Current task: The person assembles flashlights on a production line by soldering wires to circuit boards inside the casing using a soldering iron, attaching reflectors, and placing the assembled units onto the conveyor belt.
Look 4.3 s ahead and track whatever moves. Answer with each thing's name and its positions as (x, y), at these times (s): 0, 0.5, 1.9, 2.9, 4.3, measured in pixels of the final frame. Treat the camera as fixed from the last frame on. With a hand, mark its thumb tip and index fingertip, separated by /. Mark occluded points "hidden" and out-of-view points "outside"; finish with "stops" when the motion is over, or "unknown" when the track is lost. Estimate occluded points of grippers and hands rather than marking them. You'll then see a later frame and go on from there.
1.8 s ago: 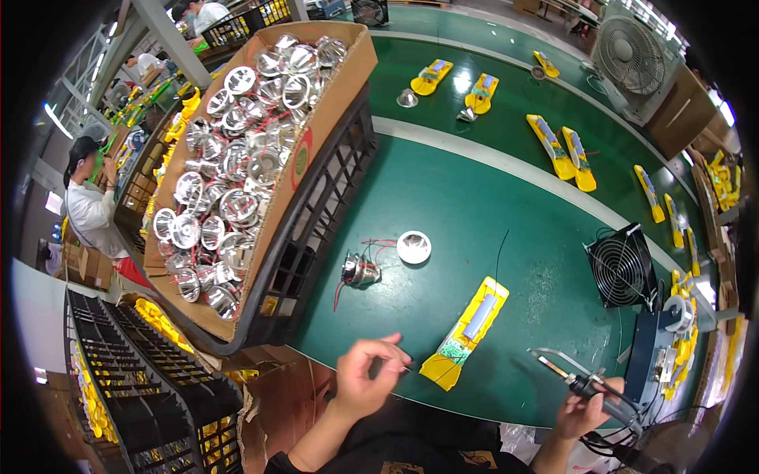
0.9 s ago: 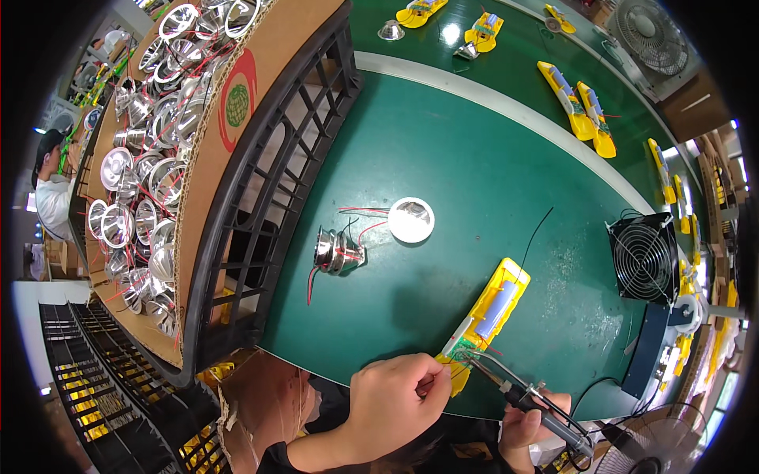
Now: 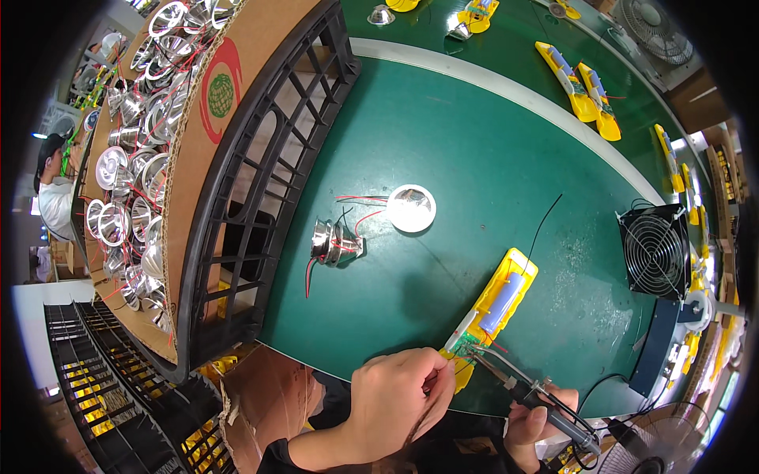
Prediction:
soldering iron: (536, 401) (535, 400) (555, 410) (552, 413) (528, 407)
yellow flashlight casing: (489, 318) (489, 318) (487, 322) (472, 327) (476, 318)
left hand: (444, 368)/(435, 373) (446, 366)/(435, 373) (442, 368)/(447, 354) (413, 386)/(405, 382) (429, 365)/(429, 365)
right hand: (538, 412)/(545, 392) (540, 412)/(546, 394) (564, 421)/(562, 401) (559, 428)/(564, 401) (528, 418)/(544, 397)

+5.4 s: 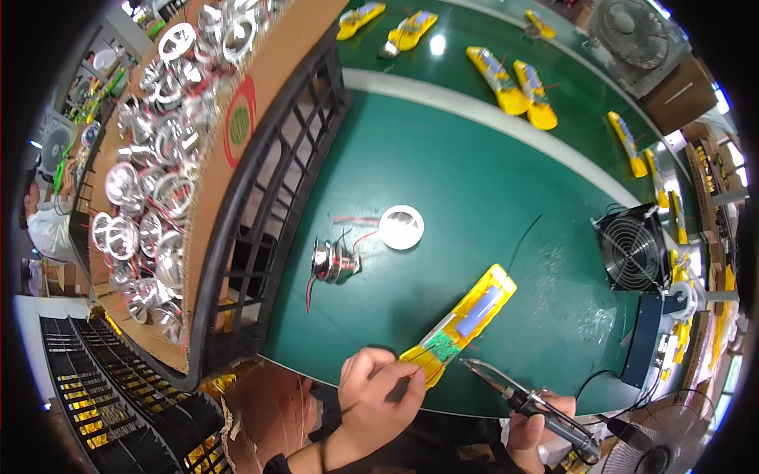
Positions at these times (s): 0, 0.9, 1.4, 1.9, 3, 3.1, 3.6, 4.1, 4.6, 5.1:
soldering iron: (531, 405) (548, 358) (558, 357) (574, 381) (570, 397) (569, 399) (568, 410) (553, 422) (533, 410) (533, 405)
yellow flashlight casing: (463, 325) (430, 47) (428, 35) stops
yellow flashlight casing: (497, 79) (497, 79) (499, 76) (514, 281) (473, 343) stops
silver reflector with wires: (324, 261) (324, 261) (324, 261) (324, 261) (371, 186) (381, 170) (331, 184) stops
silver reflector with wires: (344, 263) (344, 263) (344, 263) (344, 263) (355, 218) (353, 220) (358, 238) stops
left hand: (417, 378)/(411, 369) (438, 68)/(416, 59) (464, 84)/(447, 92) (458, 274)/(442, 272) (363, 176)/(356, 168) (359, 166)/(357, 157) (360, 276)/(368, 276) (423, 376)/(423, 374) (445, 388)/(437, 388) (445, 387)/(438, 389)
right hand: (534, 419)/(545, 400) (566, 390)/(566, 376) (581, 386)/(572, 374) (581, 395)/(578, 389) (578, 402)/(573, 395) (577, 405)/(572, 397) (576, 418)/(575, 406) (560, 430)/(558, 412) (535, 417)/(546, 400) (536, 415)/(543, 397)

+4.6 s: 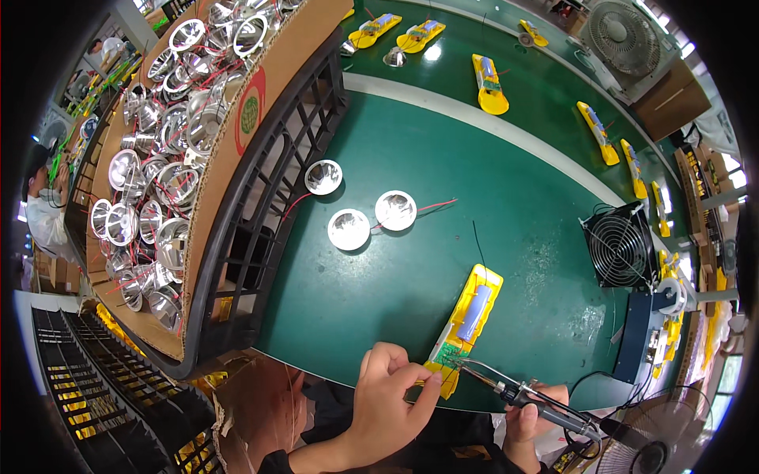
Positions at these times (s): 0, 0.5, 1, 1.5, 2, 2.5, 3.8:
right hand: (528, 406)/(538, 390) (528, 404)/(535, 387) (529, 403)/(536, 387) (535, 406)/(540, 391) (546, 410)/(544, 396) (539, 411)/(546, 396) (537, 407)/(544, 391)

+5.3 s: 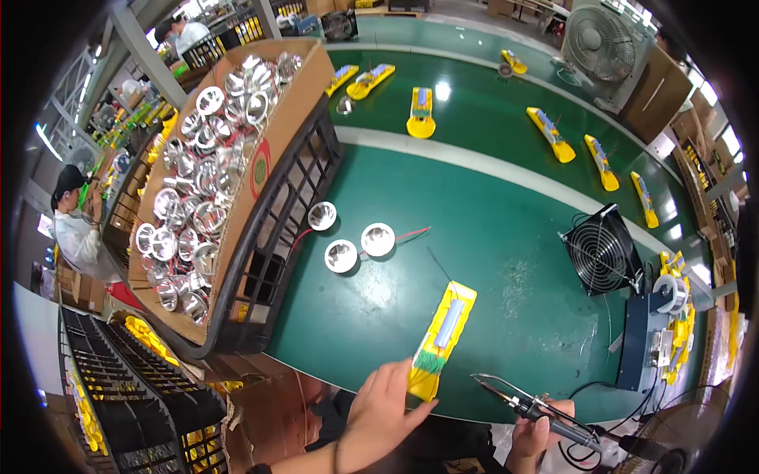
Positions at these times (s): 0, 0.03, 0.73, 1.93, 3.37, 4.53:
soldering iron: (536, 411) (539, 410) (530, 358) (559, 405) (521, 415) (516, 406)
yellow flashlight casing: (442, 340) (445, 330) (485, 95) (463, 93) stops
silver reflector with wires: (340, 256) (340, 256) hidden (364, 248) hidden hidden
left hand: (430, 392)/(414, 358) (434, 383)/(417, 347) (474, 104)/(460, 88) (382, 253)/(375, 242) (431, 388)/(426, 392) (433, 389)/(428, 392)
right hand: (545, 419)/(546, 406) (548, 419)/(548, 407) (566, 395)/(563, 385) (563, 407)/(565, 405) (516, 420)/(514, 423) (515, 416)/(529, 399)

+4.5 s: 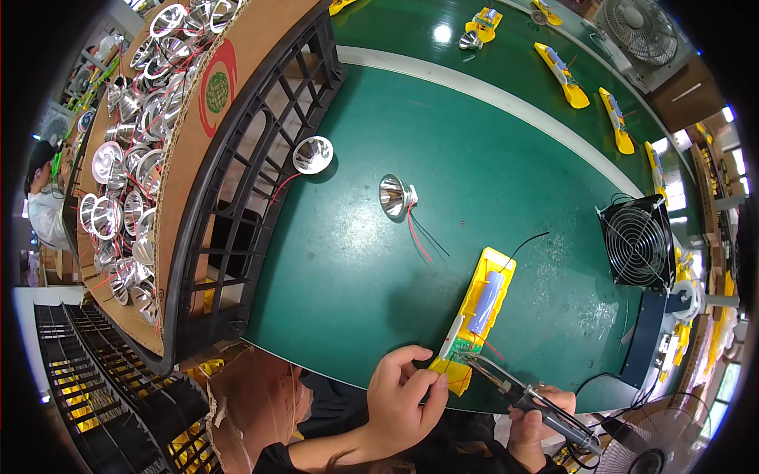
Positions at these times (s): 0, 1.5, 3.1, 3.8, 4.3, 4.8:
soldering iron: (531, 403) (545, 412) (536, 407) (543, 408) (551, 397) (549, 395)
right hand: (532, 419)/(543, 393) (551, 429)/(553, 414) (538, 421)/(541, 403) (542, 423)/(555, 404) (552, 408)/(561, 391) (547, 406)/(560, 389)

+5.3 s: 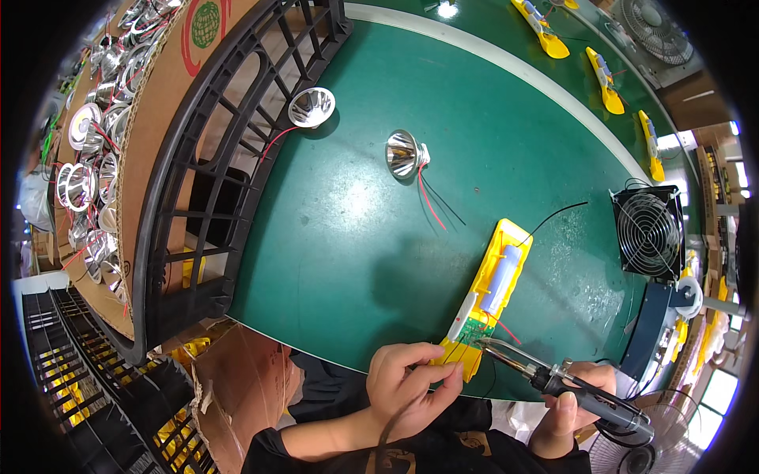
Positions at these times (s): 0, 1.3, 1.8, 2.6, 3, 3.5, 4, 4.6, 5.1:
soldering iron: (559, 383) (562, 401) (562, 410) (573, 369) (553, 305) (561, 324) (567, 341) (554, 405) (566, 395)
yellow flashlight casing: (486, 299) (480, 301) (480, 304) (498, 58) outside stops
yellow flashlight casing: (540, 27) (540, 27) (540, 27) (540, 27) (540, 27) (522, 12) (503, 217) (460, 266) (460, 266)
silver reflector with wires: (311, 108) (311, 108) (311, 108) (311, 108) (311, 108) (311, 108) (311, 108) (341, 146) (341, 264)
silver reflector with wires: hidden hidden (413, 386) hidden hidden outside stops
left hand: (451, 367)/(447, 368) (442, 364)/(439, 365) (430, 353)/(427, 350) (472, 105)/(457, 76) (471, 11)/outside (515, 41)/(498, 15) (480, 256)/(470, 196) (337, 133)/(335, 125) (363, 240)/(350, 228)
right hand: (558, 396)/(568, 378) (573, 415)/(578, 393) (568, 422)/(574, 399) (576, 375)/(574, 362) (583, 351)/(579, 341) (595, 347)/(587, 341) (579, 356)/(578, 351) (560, 407)/(559, 402) (573, 397)/(573, 387)

